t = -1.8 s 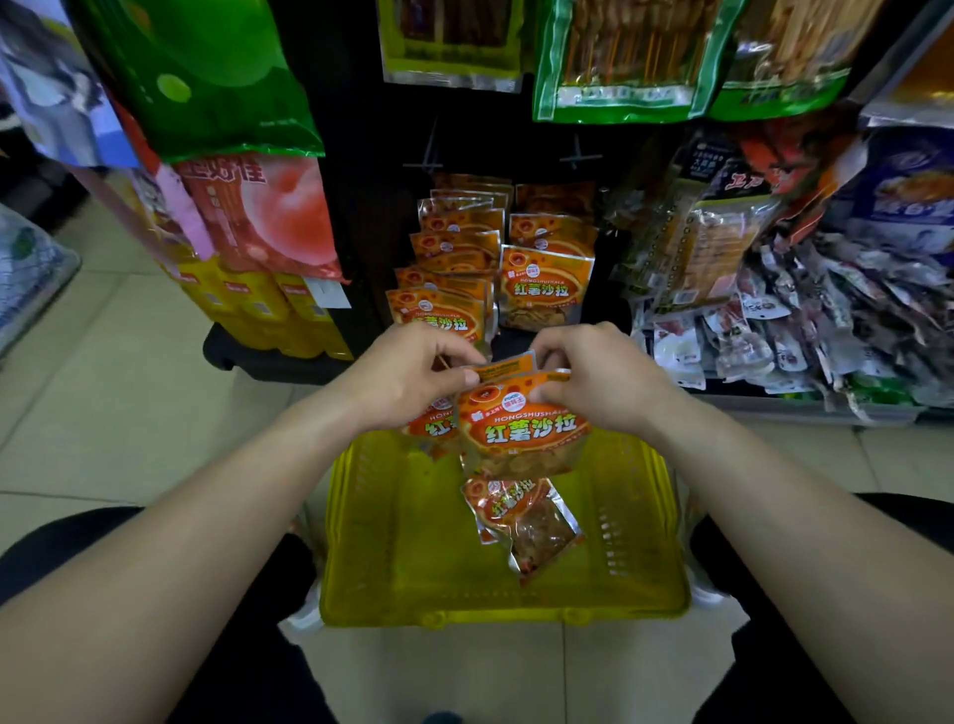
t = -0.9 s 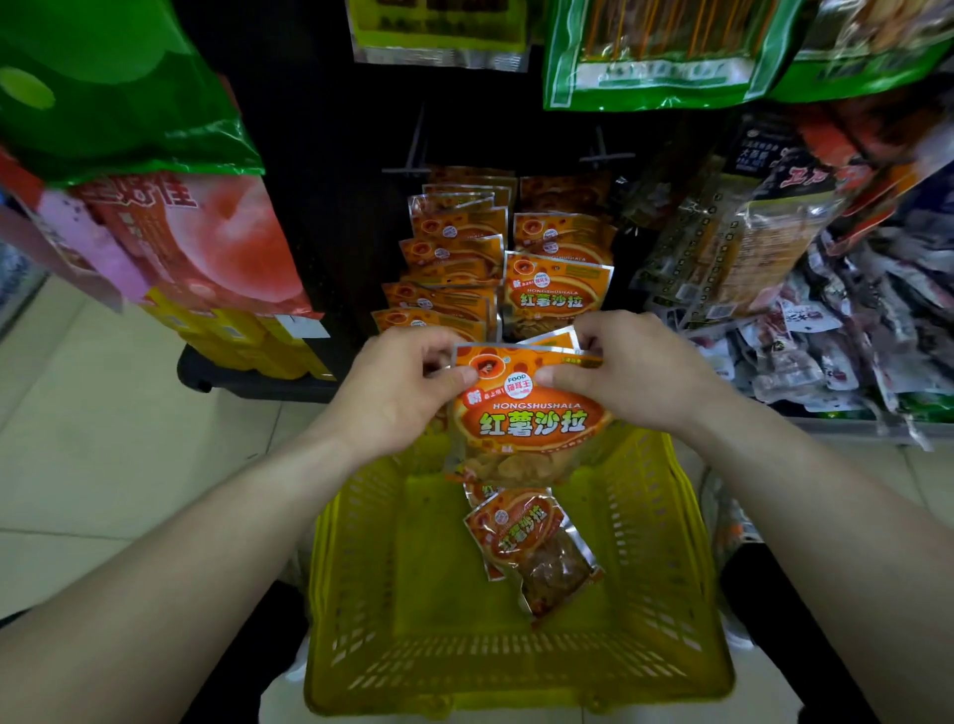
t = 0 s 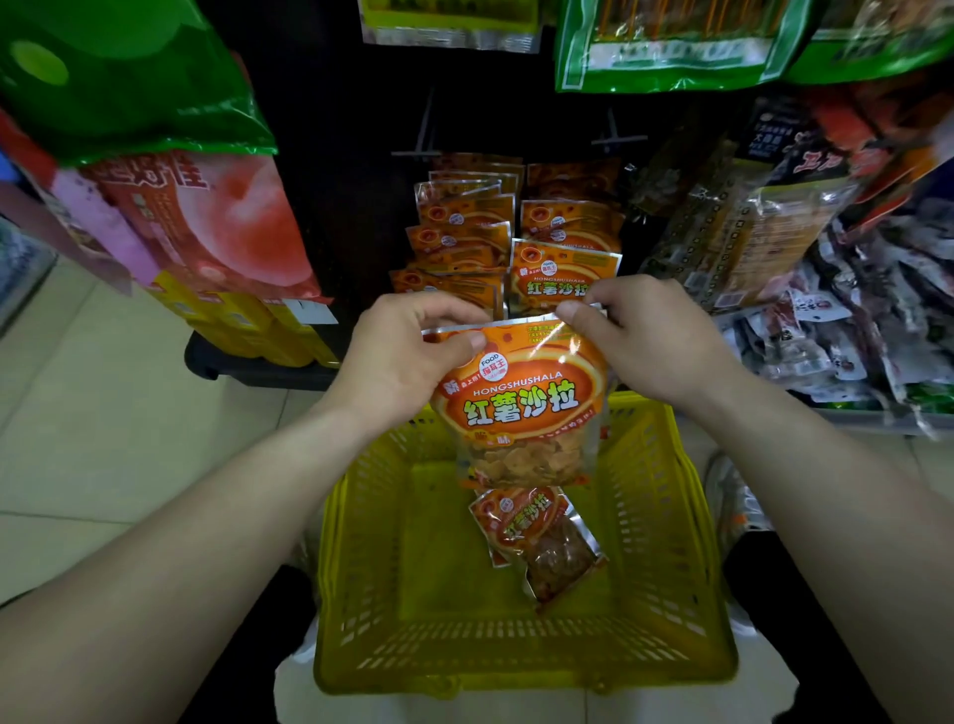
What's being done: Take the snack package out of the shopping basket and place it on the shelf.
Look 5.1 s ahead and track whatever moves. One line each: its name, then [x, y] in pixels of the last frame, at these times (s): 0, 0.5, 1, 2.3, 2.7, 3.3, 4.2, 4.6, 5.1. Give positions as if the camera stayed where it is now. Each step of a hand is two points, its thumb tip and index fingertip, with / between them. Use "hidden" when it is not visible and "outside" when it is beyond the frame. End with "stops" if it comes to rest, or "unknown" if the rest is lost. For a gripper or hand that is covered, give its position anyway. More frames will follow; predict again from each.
stack of orange snack packages: [522, 400] [516, 390] [516, 387] [599, 300] [566, 317] [548, 303] [567, 298] [565, 302] [560, 313]
left hand: [485, 333]/[492, 317] [478, 330]/[491, 314] [483, 333]/[492, 315] [508, 390]/[505, 359] [576, 372]/[562, 346] [573, 363]/[561, 319] [564, 321]/[558, 274] [568, 333]/[560, 294] [522, 439]/[514, 395]
right hand: [561, 301]/[601, 342] [552, 331]/[562, 332] [555, 330]/[557, 334] [616, 272]/[612, 252] [580, 292]/[576, 278] [586, 280]/[580, 233] [590, 347]/[581, 299] [594, 344]/[589, 301] [616, 419]/[614, 375]

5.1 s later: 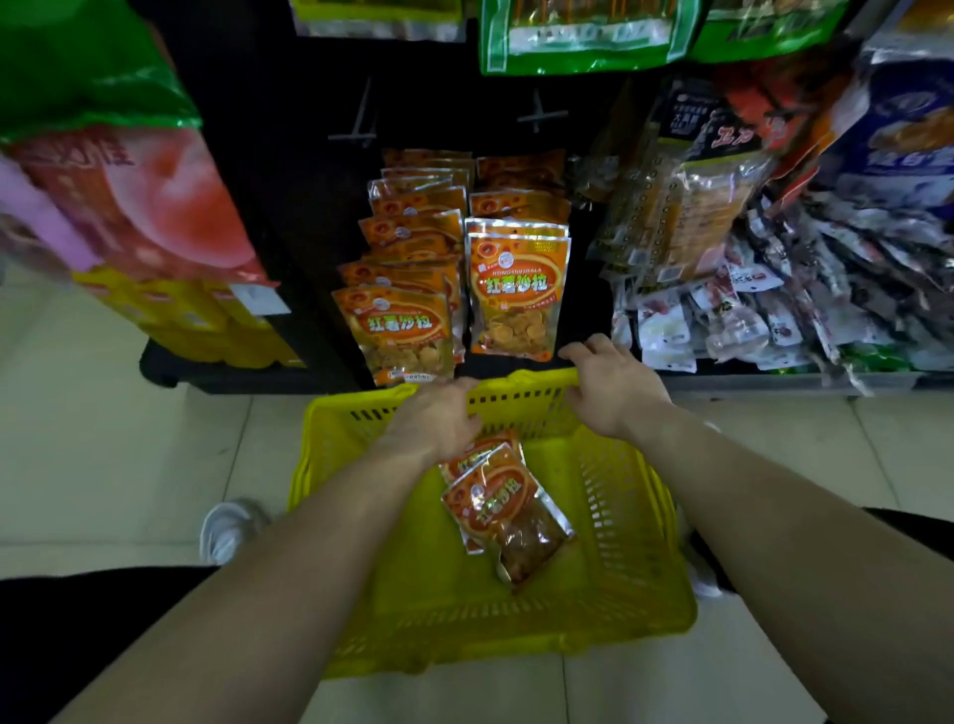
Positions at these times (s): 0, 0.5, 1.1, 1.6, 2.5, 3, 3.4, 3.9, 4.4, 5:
orange snack package: [508, 512] [508, 512] [509, 512] [526, 511] [513, 498] [535, 440] [541, 369] [521, 334] [506, 327] [486, 333]
orange snack package: [471, 463] [471, 463] [479, 467] [496, 464] [475, 456] [396, 439] [389, 366] [405, 293] [415, 287] [413, 313]
left hand: [481, 414]/[472, 373] [446, 493]/[434, 465] [466, 494]/[443, 470] [474, 466]/[466, 458] [455, 456]/[445, 468] [388, 426]/[381, 437] [345, 333]/[338, 366] [368, 266]/[382, 280] [408, 263]/[423, 279] [425, 282]/[415, 270]
right hand: [569, 387]/[566, 347] [533, 492]/[536, 462] [510, 504]/[535, 480] [536, 492]/[554, 481] [529, 467]/[537, 476] [542, 403]/[561, 424] [568, 314]/[584, 349] [552, 279]/[553, 297] [536, 271]/[528, 273] [523, 275]/[535, 278]

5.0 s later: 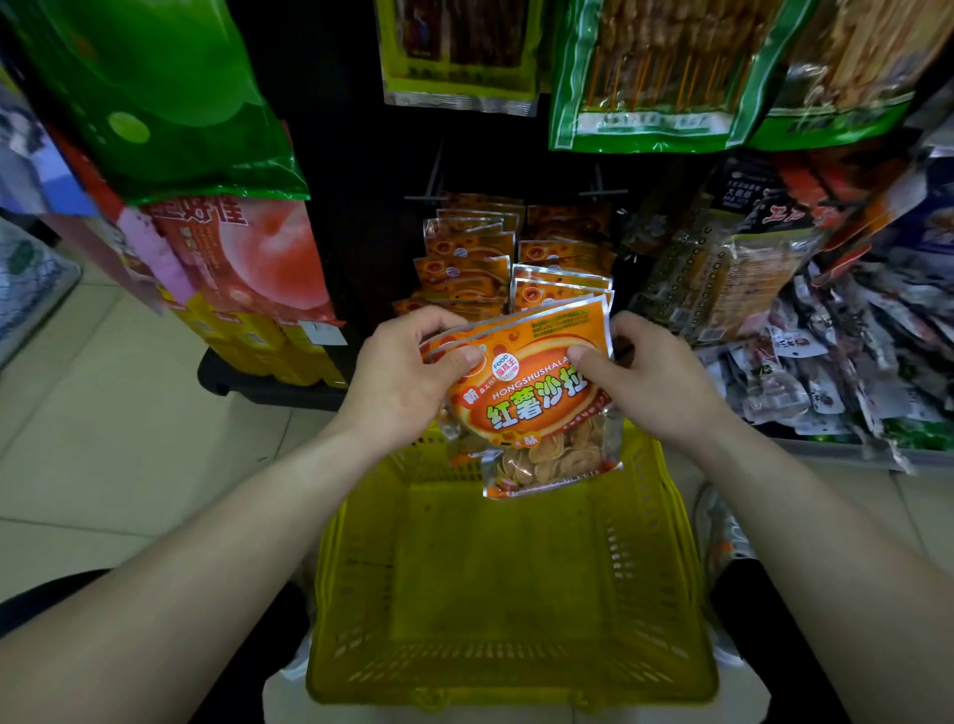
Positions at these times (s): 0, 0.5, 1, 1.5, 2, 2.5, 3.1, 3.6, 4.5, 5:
orange snack package: [537, 397] [525, 421] [526, 434] [521, 437] [511, 453] [510, 449] [555, 327] [562, 370] [556, 370] [544, 371]
orange snack package: [465, 366] [456, 425] hidden hidden hidden hidden hidden hidden hidden hidden
left hand: [484, 344]/[476, 335] [493, 366]/[502, 355] [494, 358]/[501, 351] [491, 360]/[497, 354] [506, 389]/[517, 392] [486, 394]/[480, 362] [503, 378]/[502, 363] [541, 393]/[550, 389] [536, 385]/[538, 367] [463, 382]/[459, 367]
right hand: [574, 343]/[583, 344] [559, 339]/[557, 346] [562, 343]/[568, 349] [557, 348]/[563, 357] [511, 428]/[522, 411] [511, 400]/[510, 386] [551, 287]/[553, 267] [550, 342]/[549, 328] [573, 349]/[574, 309] [567, 381]/[553, 334]

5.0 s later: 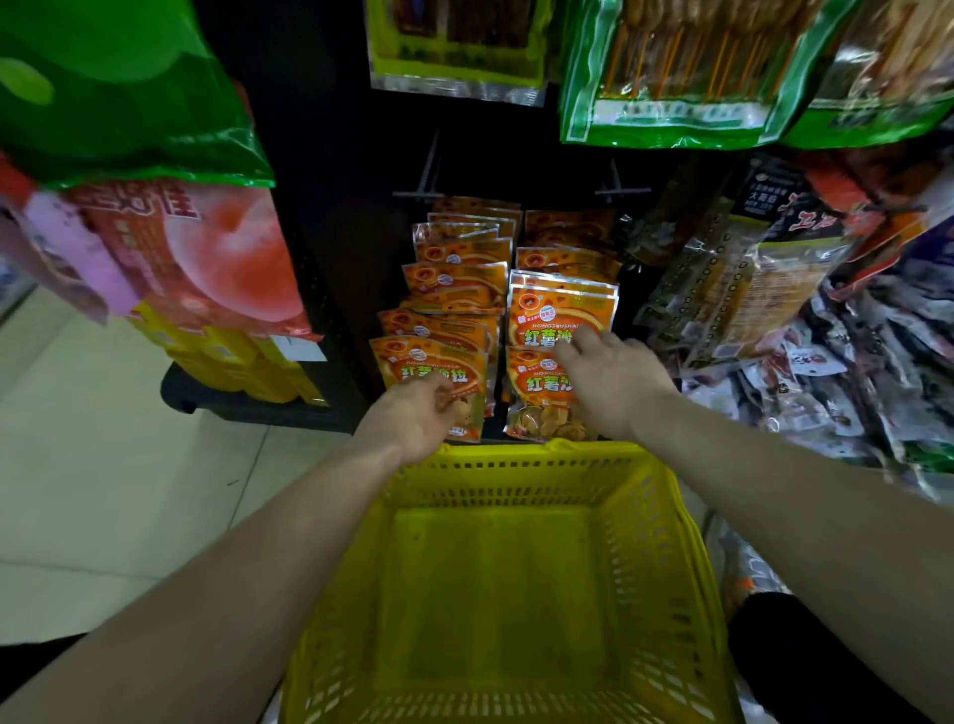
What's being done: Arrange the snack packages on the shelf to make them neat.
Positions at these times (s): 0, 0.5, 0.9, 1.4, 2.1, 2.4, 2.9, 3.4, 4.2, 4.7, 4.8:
orange snack package: [434, 381] [444, 371] [448, 370] [439, 375] [458, 393] stops
left hand: [458, 403]/[453, 385] [451, 413]/[446, 348] [458, 401]/[451, 349] [469, 406]/[462, 357] [563, 349]/[571, 307] [556, 329]/[561, 325] [557, 322]/[566, 312] [569, 317]/[574, 322] [562, 326]/[567, 338] [570, 297]/[567, 288] [572, 301]/[567, 270]
right hand: [574, 402]/[558, 350] [575, 422]/[547, 370] [553, 417]/[539, 366] [557, 414]/[561, 365] [594, 372]/[641, 328] [576, 364]/[599, 326] [598, 378]/[603, 369] [584, 373]/[613, 337] [575, 365]/[582, 338] [575, 360]/[613, 295] [576, 360]/[618, 281]

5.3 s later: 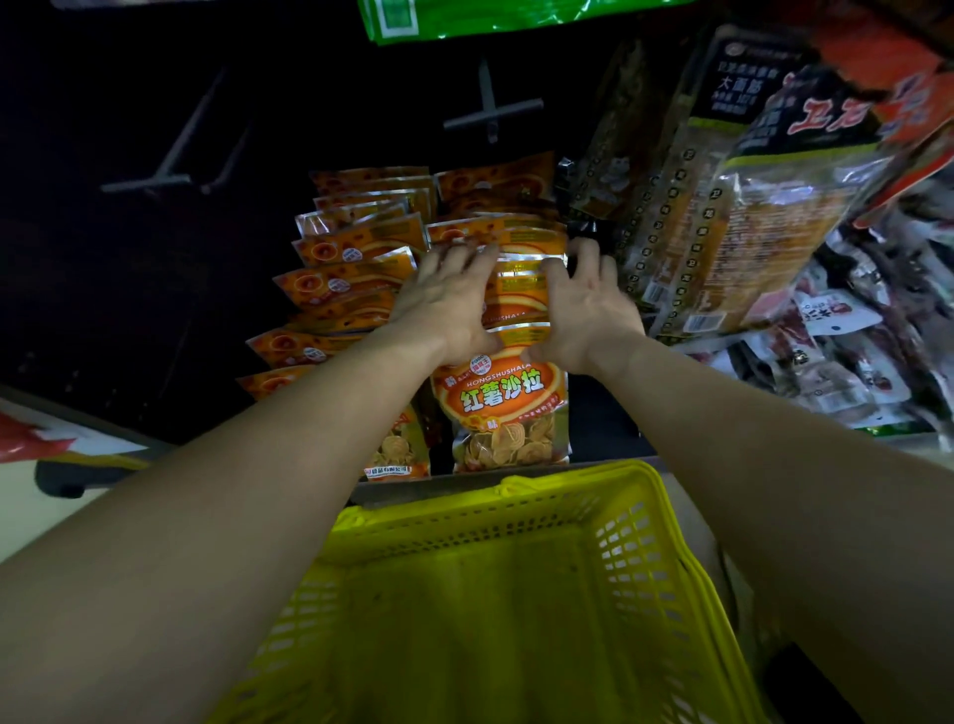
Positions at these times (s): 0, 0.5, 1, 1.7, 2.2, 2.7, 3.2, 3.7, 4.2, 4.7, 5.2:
stack of orange snack packages: [513, 302] [507, 293] [498, 292] [479, 294] [488, 294] [484, 294] [483, 294] [481, 293] [482, 293] stops
left hand: [503, 346]/[494, 240] [498, 332]/[477, 204] [487, 323]/[473, 182] [504, 217]/[477, 172] [515, 201]/[505, 201] [500, 196]/[491, 183] [494, 221]/[472, 187] [472, 219]/[454, 183] [485, 226]/[474, 179] [480, 252]/[465, 179] [480, 400]/[471, 342]
right hand: [523, 359]/[550, 264] [528, 355]/[526, 217] [510, 345]/[516, 197] [512, 338]/[521, 206] [512, 339]/[526, 218] [515, 341]/[527, 221] [513, 341]/[527, 220] [512, 341]/[526, 222] [511, 341]/[525, 223] [509, 337]/[527, 205] [549, 426]/[553, 355]

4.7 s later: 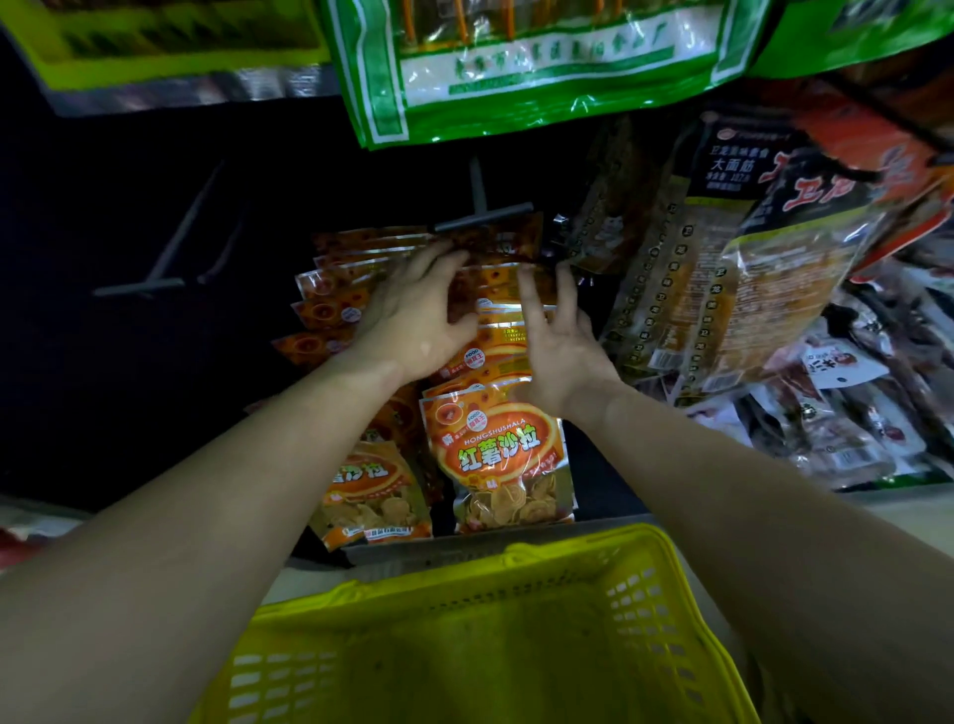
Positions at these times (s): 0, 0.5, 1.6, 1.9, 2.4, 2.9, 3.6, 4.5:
orange snack package: [367, 485] [367, 485] [367, 485] [367, 485] [343, 503] [351, 480] stops
left hand: [478, 313]/[461, 243] [480, 467]/[471, 407] [476, 475]/[479, 364] [465, 473]/[468, 365] [356, 518]/[310, 396] [374, 487]/[329, 375] [364, 466]/[327, 342] [360, 461]/[317, 339]
right hand: [510, 393]/[524, 266] [552, 490]/[554, 416] [523, 487]/[516, 370] [521, 497]/[523, 397] [382, 542]/[402, 431] [381, 482]/[397, 368] [388, 445]/[382, 355] [411, 343]/[401, 344]

